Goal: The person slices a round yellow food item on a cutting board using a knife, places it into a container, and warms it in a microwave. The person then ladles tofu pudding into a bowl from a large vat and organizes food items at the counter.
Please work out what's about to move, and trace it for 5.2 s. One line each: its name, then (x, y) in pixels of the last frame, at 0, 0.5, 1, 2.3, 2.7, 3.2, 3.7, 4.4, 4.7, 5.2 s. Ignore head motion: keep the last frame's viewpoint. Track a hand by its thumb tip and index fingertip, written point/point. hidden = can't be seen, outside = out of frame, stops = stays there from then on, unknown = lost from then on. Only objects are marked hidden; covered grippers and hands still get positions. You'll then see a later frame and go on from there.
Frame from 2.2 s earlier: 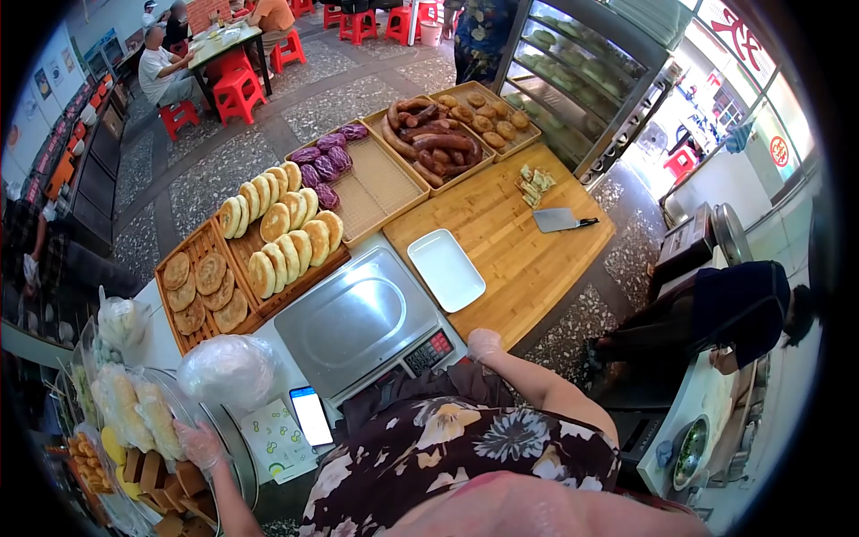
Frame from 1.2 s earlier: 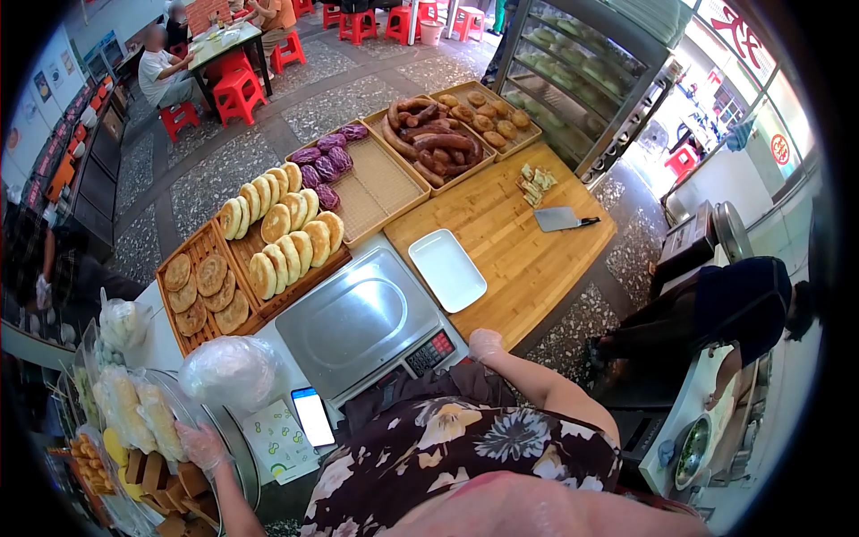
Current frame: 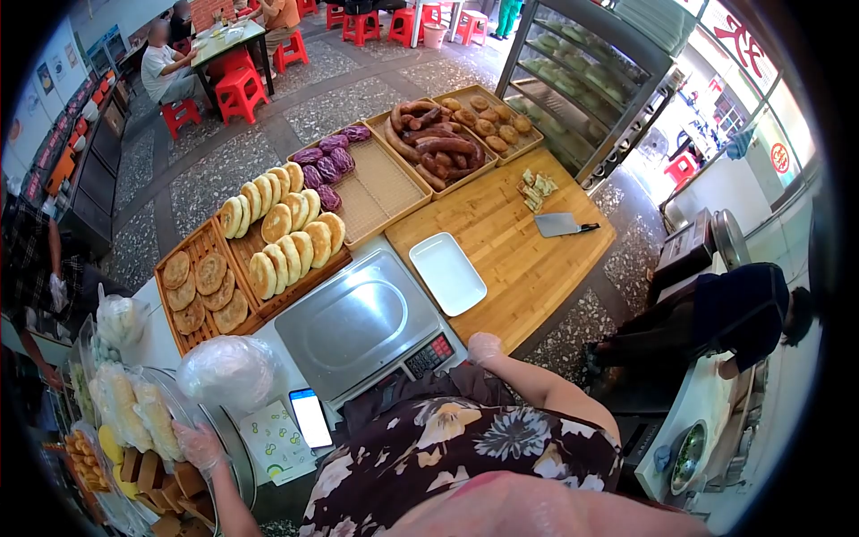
right hand: (474, 351)/(475, 349) (474, 351)/(475, 349) (473, 352)/(475, 349) (474, 351)/(475, 349) (474, 352)/(475, 349) (475, 358)/(475, 352) (478, 367)/(473, 356) stops

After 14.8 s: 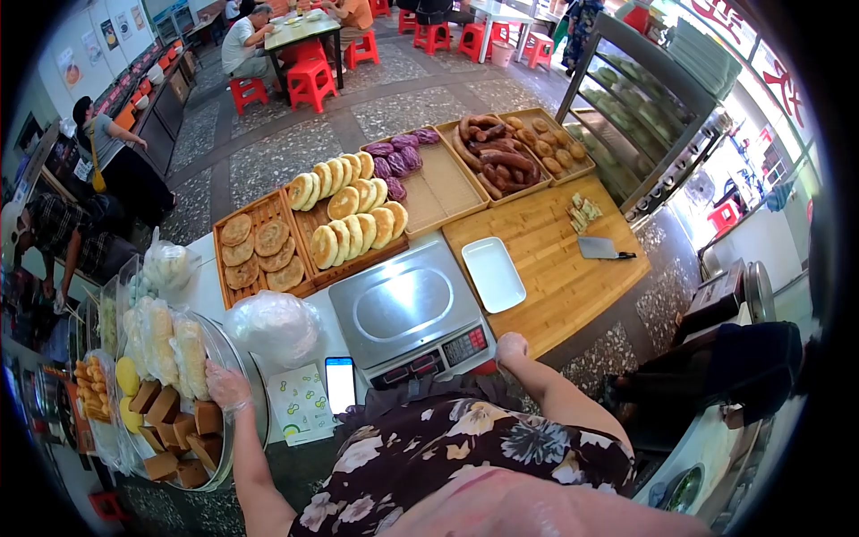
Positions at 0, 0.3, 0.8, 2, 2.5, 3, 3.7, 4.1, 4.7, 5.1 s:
left hand: (226, 370)/(205, 361) (225, 370)/(206, 361) (226, 370)/(205, 361) (226, 370)/(206, 361) (226, 370)/(205, 360) (225, 370)/(207, 362) (225, 369)/(209, 362) (222, 374)/(207, 366) (115, 384)/(115, 391) (130, 360)/(123, 363)
right hand: (504, 361)/(505, 350) (506, 366)/(506, 353) (505, 365)/(505, 353) (505, 363)/(506, 350) (506, 367)/(506, 352) (505, 367)/(507, 352) (505, 352)/(507, 350) (505, 350)/(510, 348) (435, 387)/(448, 390) (452, 434)/(464, 440)

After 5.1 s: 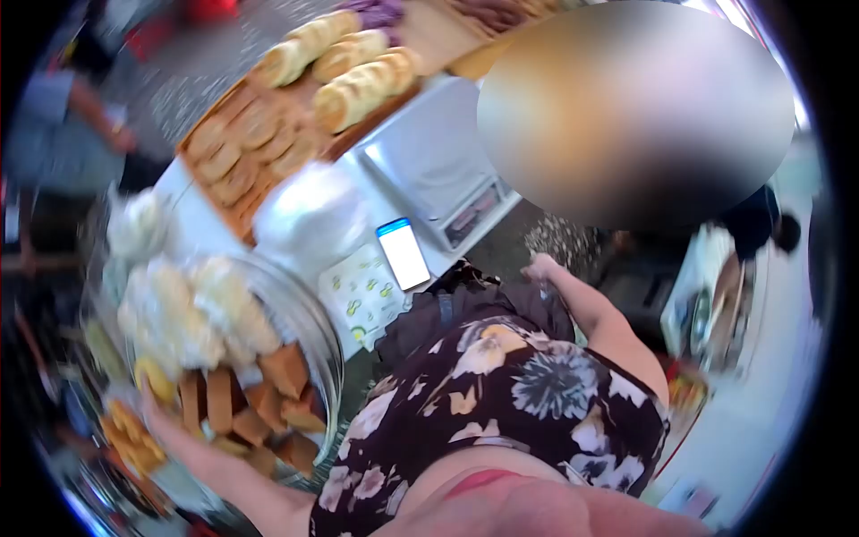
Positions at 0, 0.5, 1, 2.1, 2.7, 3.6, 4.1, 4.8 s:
round yellow cake: (154, 380) (156, 421) (531, 121) (560, 96) stops
cleaver with black handle: (591, 83) (591, 83) (591, 83) (572, 79) (573, 82) (572, 84) (572, 84) (558, 81)
left hand: (149, 371)/(143, 381) (141, 411)/(129, 431) (546, 113)/(526, 109) (572, 98)/(555, 88) (580, 99)/(559, 86) (580, 99)/(559, 86) (581, 94)/(564, 87) (571, 100)/(553, 85)
right hand: (520, 270)/(531, 273) (572, 202)/(575, 205) (579, 128)/(580, 130) (597, 87)/(594, 88) (595, 92)/(596, 91) (595, 92)/(596, 93) (595, 93)/(595, 93) (584, 90)/(583, 90)

